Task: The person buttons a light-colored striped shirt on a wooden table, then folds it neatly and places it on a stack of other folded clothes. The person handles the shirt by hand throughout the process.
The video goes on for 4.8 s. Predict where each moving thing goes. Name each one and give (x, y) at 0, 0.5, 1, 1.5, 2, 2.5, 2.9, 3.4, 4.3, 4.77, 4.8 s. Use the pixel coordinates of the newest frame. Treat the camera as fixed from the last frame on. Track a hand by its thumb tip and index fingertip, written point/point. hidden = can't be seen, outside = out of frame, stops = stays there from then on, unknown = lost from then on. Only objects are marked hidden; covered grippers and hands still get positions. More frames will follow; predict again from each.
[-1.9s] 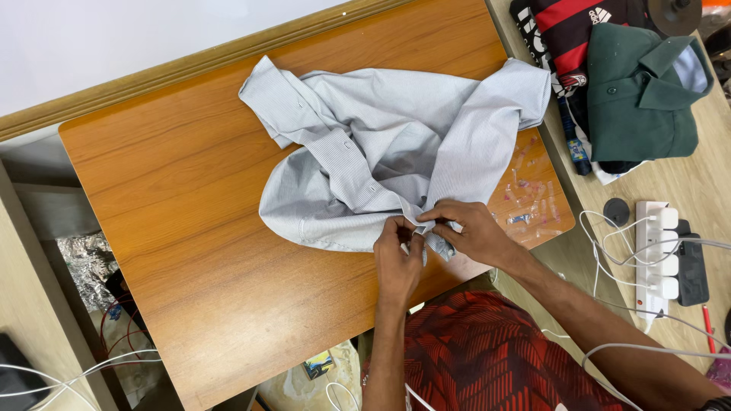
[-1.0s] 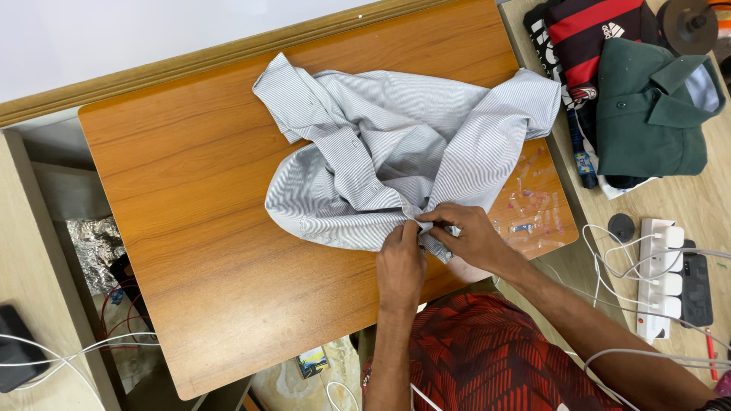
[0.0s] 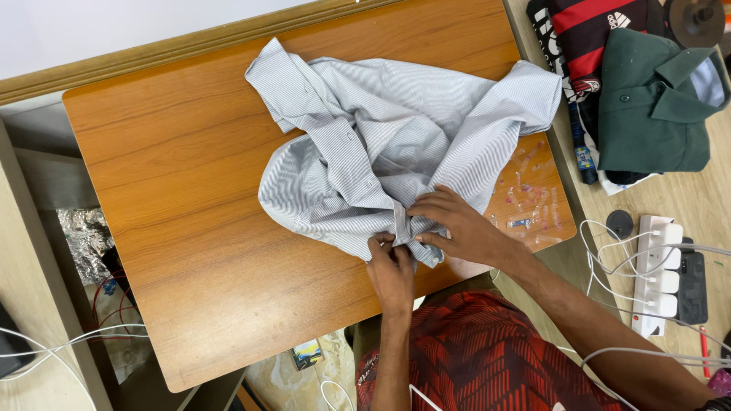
left hand: (397, 244)/(392, 238) (407, 242)/(400, 240) (402, 214)/(394, 230) (333, 204)/(336, 198) (395, 202)/(393, 203) (421, 208)/(417, 214) (417, 208)/(417, 209) (420, 215)/(417, 210) (420, 218)/(419, 207) (426, 220)/(421, 215) (426, 221)/(422, 217)
right hand: (418, 241)/(408, 214) (424, 237)/(413, 218) (421, 247)/(425, 237) (463, 195)/(464, 182) (447, 212)/(444, 192) (442, 219)/(432, 202) (441, 213)/(432, 205) (437, 216)/(431, 208) (435, 217)/(430, 209) (432, 222)/(430, 202) (432, 223)/(429, 198)

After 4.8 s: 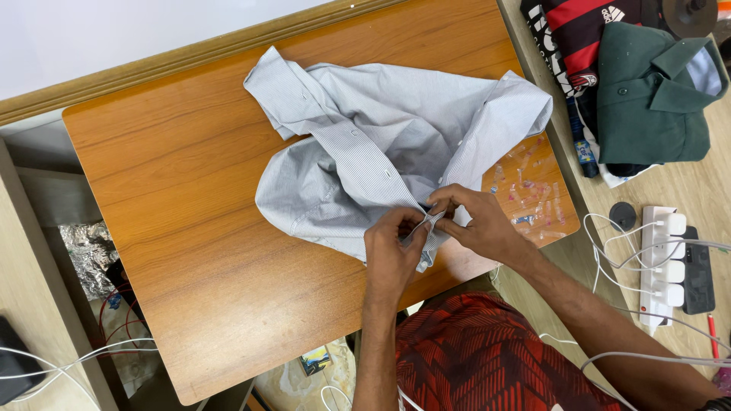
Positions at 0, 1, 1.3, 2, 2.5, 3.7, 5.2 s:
left hand: (428, 223)/(424, 219) (418, 230)/(414, 229) (422, 228)/(418, 222) (418, 220)/(417, 223) (420, 223)/(412, 222) (396, 208)/(388, 200) (410, 201)/(401, 204)
right hand: (434, 224)/(430, 200) (431, 233)/(413, 215) (429, 225)/(421, 216) (432, 223)/(423, 213) (431, 225)/(425, 196) (444, 199)/(445, 197) (437, 201)/(435, 186)

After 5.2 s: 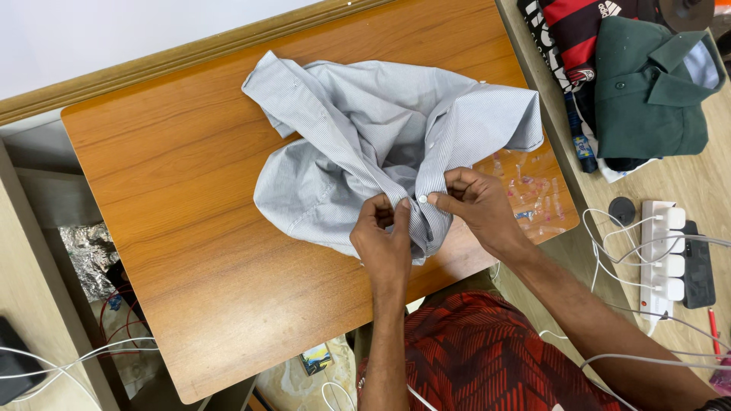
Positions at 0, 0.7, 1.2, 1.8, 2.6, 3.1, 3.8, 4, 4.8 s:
left hand: (406, 200)/(397, 204) (415, 209)/(406, 206) (417, 206)/(411, 201) (416, 207)/(413, 202) (421, 209)/(414, 205) (420, 214)/(412, 209) (410, 221)/(402, 225) (418, 228)/(408, 228) (384, 183)/(386, 199)
right hand: (433, 200)/(431, 185) (429, 201)/(430, 189) (431, 203)/(431, 191) (432, 205)/(432, 195) (438, 212)/(433, 204) (434, 214)/(428, 206) (420, 200)/(427, 190) (423, 202)/(430, 201) (441, 187)/(429, 183)

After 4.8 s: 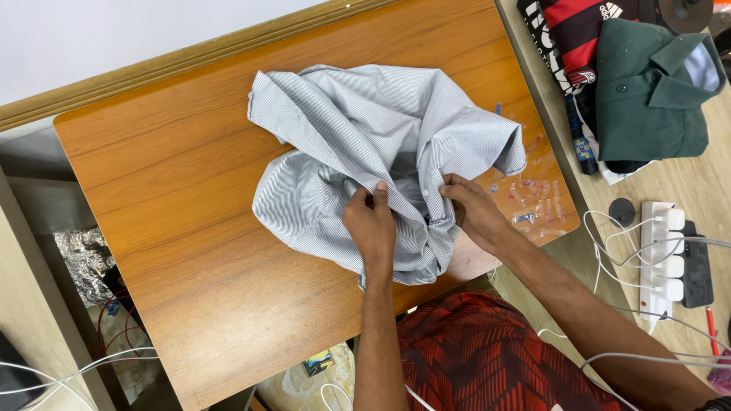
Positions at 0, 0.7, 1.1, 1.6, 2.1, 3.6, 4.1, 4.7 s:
light striped button-up shirt: (383, 166) (384, 165) (384, 166) (381, 167) (381, 169) (379, 173) (380, 174) (382, 180)
left hand: (384, 184)/(385, 200) (395, 177)/(389, 183) (426, 185)/(421, 184) (426, 191)/(422, 191) (427, 196)/(421, 196) (419, 196)/(415, 195) (415, 200)/(412, 194) (428, 220)/(422, 222)
right hand: (441, 188)/(429, 183) (447, 185)/(460, 185) (443, 189)/(458, 188) (439, 190)/(450, 189) (437, 194)/(452, 194) (439, 201)/(440, 196) (436, 207)/(435, 200) (428, 194)/(438, 191)

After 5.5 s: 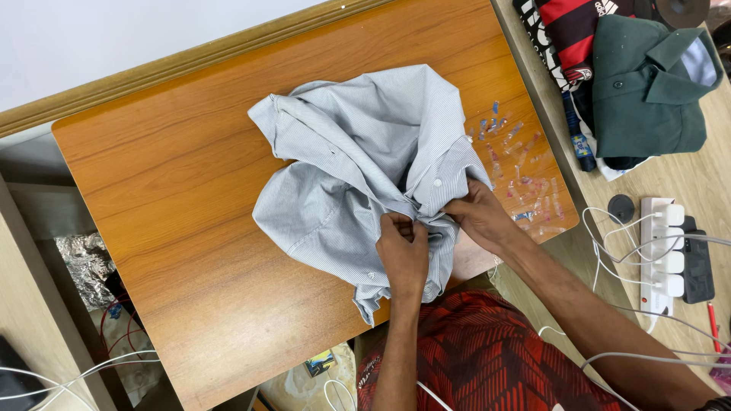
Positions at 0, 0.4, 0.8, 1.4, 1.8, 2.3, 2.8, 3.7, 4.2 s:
left hand: (418, 222)/(411, 222) (411, 217)/(409, 215) (429, 202)/(419, 200) (424, 199)/(419, 199) (435, 206)/(432, 199) (377, 194)/(362, 193) (369, 186)/(366, 181) (423, 197)/(420, 189) (426, 198)/(422, 203)
right hand: (446, 207)/(436, 187) (442, 212)/(435, 191) (437, 218)/(427, 203) (437, 219)/(463, 213) (440, 218)/(426, 196) (444, 203)/(445, 191) (443, 198)/(442, 185) (438, 196)/(431, 187) (438, 199)/(436, 192)

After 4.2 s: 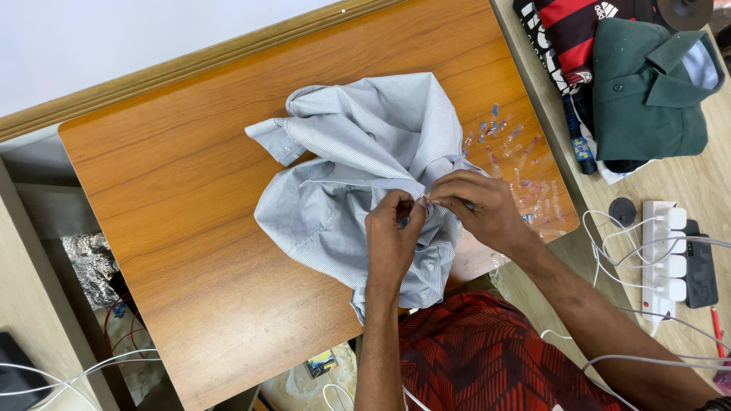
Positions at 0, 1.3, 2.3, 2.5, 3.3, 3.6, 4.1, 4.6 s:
left hand: (424, 201)/(420, 205) (428, 205)/(419, 203) (410, 209)/(402, 216) (404, 212)/(397, 218) (301, 168)/(293, 169) (316, 163)/(318, 156) (360, 169)/(340, 174) (333, 144)/(321, 127)
right hand: (436, 201)/(433, 194) (430, 202)/(430, 192) (430, 209)/(427, 191) (441, 208)/(438, 174) (464, 193)/(470, 160) (484, 188)/(484, 158) (448, 244)/(440, 203) (480, 173)/(519, 162)

